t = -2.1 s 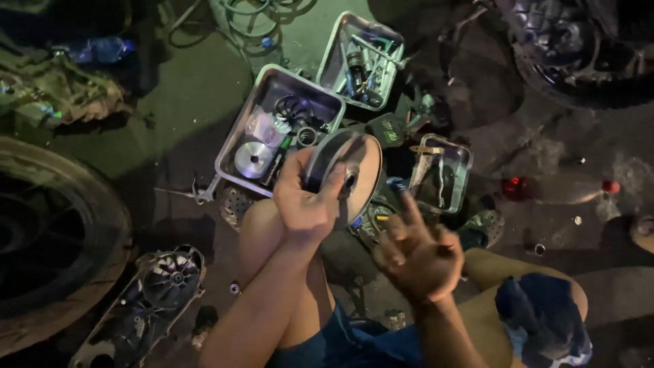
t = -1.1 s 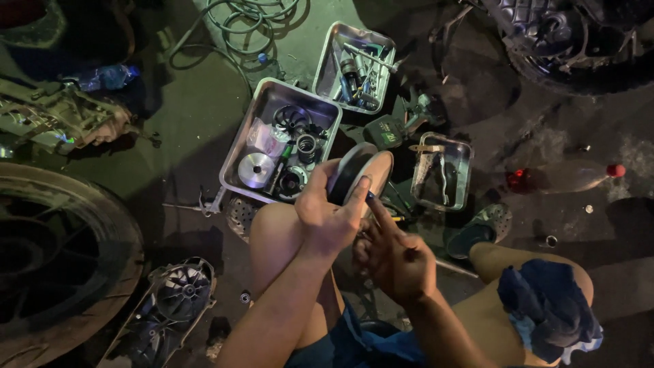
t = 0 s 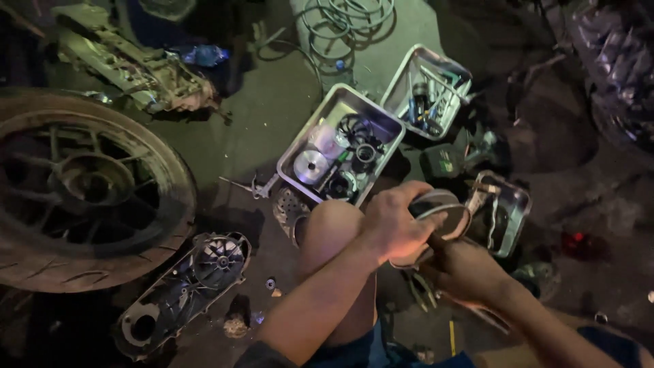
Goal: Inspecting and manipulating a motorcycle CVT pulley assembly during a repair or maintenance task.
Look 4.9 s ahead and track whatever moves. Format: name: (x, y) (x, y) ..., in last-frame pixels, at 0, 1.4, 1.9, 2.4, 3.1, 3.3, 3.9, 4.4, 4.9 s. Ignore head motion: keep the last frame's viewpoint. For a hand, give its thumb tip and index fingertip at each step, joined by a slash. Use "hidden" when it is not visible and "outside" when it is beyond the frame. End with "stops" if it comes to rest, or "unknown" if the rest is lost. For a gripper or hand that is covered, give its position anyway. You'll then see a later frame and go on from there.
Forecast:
metal CVT pulley assembly: (434, 223) (464, 203) (534, 241) (543, 234) (472, 220) (463, 215) (443, 201) stops
left hand: (444, 215)/(433, 194) (459, 222)/(442, 192) (627, 254)/(568, 200) (481, 161)/(471, 155) (480, 206)/(455, 188) (467, 201)/(446, 189) (450, 189)/(428, 182) (462, 198)/(437, 181) (455, 197)/(432, 181)
right hand: (421, 265)/(416, 246) (486, 248)/(457, 224) (529, 276)/(517, 280) (527, 272)/(522, 258) (486, 277)/(462, 225) (490, 276)/(458, 225) (487, 264)/(451, 220) (480, 259)/(443, 217) (426, 262)/(436, 221)

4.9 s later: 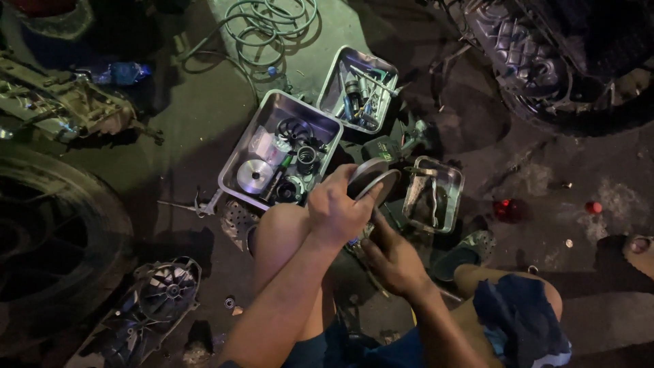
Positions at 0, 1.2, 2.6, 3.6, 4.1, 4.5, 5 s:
metal CVT pulley assembly: (372, 186) (360, 182) (236, 170) (243, 165) (242, 161) stops
left hand: (379, 180)/(359, 168) (365, 177)/(342, 168) (212, 172)/(196, 173) (229, 170)/(214, 171) (230, 166)/(216, 166) (231, 163)/(217, 162) (235, 163)/(219, 164)
right hand: (367, 245)/(372, 206) (361, 244)/(360, 202) (337, 213)/(332, 201) (331, 208)/(331, 201) (332, 211)/(332, 200) (338, 204)/(333, 199) (335, 201)/(332, 191)

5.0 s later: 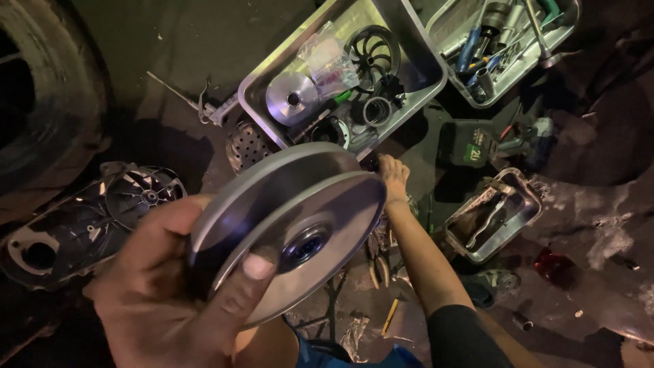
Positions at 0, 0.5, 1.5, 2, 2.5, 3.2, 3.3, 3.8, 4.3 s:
metal CVT pulley assembly: (287, 233) (285, 232) (389, 308) outside outside outside (438, 348) (402, 325) (427, 331)
left hand: (268, 253)/(236, 215) (267, 254)/(246, 230) (399, 299)/(368, 272) outside outside outside/(451, 342) (451, 362)/(439, 319) (416, 323)/(405, 279) (439, 336)/(414, 291)
right hand: (375, 170)/(378, 155) (380, 168)/(390, 149) outside/(509, 330) outside outside outside/(397, 349) outside/(380, 365) outside/(404, 320) outside/(410, 316)

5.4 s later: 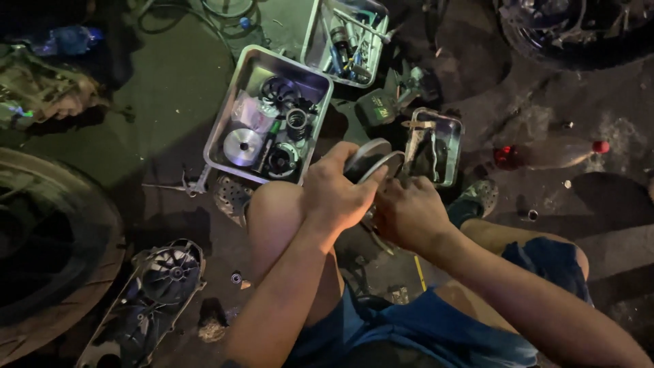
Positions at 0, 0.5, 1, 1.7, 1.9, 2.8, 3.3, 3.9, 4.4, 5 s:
metal CVT pulley assembly: (372, 168) (379, 162) (372, 166) (375, 162) (367, 164) (353, 138) (352, 143) (358, 146) (360, 151) (366, 151)
left hand: (387, 169)/(361, 161) (391, 165)/(363, 153) (385, 167)/(357, 155) (386, 165)/(357, 151) (384, 165)/(355, 152) (356, 147)/(326, 137) (354, 153)/(329, 144) (371, 155)/(339, 147) (372, 155)/(342, 148) (370, 165)/(346, 159)
right hand: (374, 211)/(380, 201) (387, 210)/(365, 186) (369, 223)/(367, 205) (358, 221)/(371, 209) (353, 219)/(372, 203) (414, 169)/(358, 153) (405, 169)/(358, 159) (402, 165)/(358, 171) (369, 204)/(371, 180) (433, 166)/(372, 162)

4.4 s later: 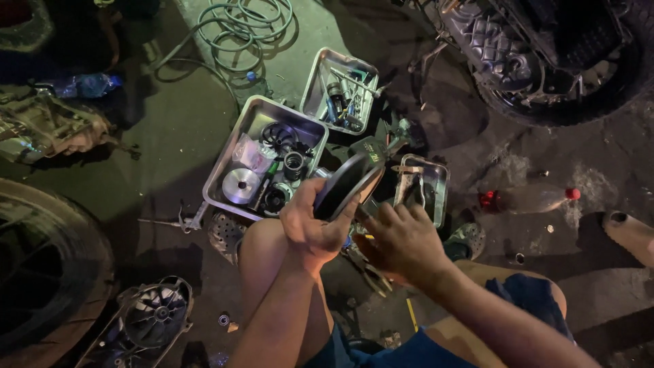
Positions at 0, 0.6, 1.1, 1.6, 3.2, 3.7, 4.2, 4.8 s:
metal CVT pulley assembly: (349, 189) (354, 189) (347, 192) (336, 197) (198, 341) (220, 263) (226, 227) (231, 211)
left hand: (360, 193)/(333, 187) (358, 201)/(337, 196) (351, 191)/(327, 185) (336, 184)/(321, 189) outside (182, 280)/(172, 276) (162, 253)/(173, 241) (208, 228)/(194, 221)
right hand: (358, 239)/(360, 216) (415, 205)/(360, 200) (358, 251)/(354, 205) (402, 238)/(371, 205) (315, 207)/(318, 200) (321, 205)/(321, 202) (315, 201)/(320, 201) (316, 201)/(324, 197)

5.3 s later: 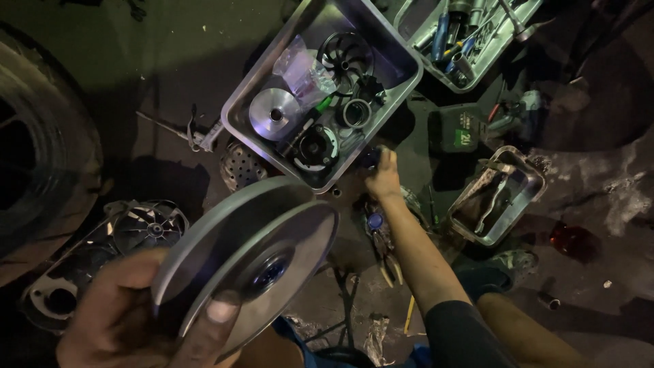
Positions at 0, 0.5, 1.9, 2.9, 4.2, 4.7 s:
metal CVT pulley assembly: (248, 266) (273, 275) (432, 341) outside outside outside
left hand: (231, 292)/(193, 269) (264, 283)/(227, 273) (447, 339)/(405, 321) outside outside outside
right hand: (363, 175)/(379, 147) (389, 174)/(406, 154) outside (596, 367)/(578, 334) outside outside

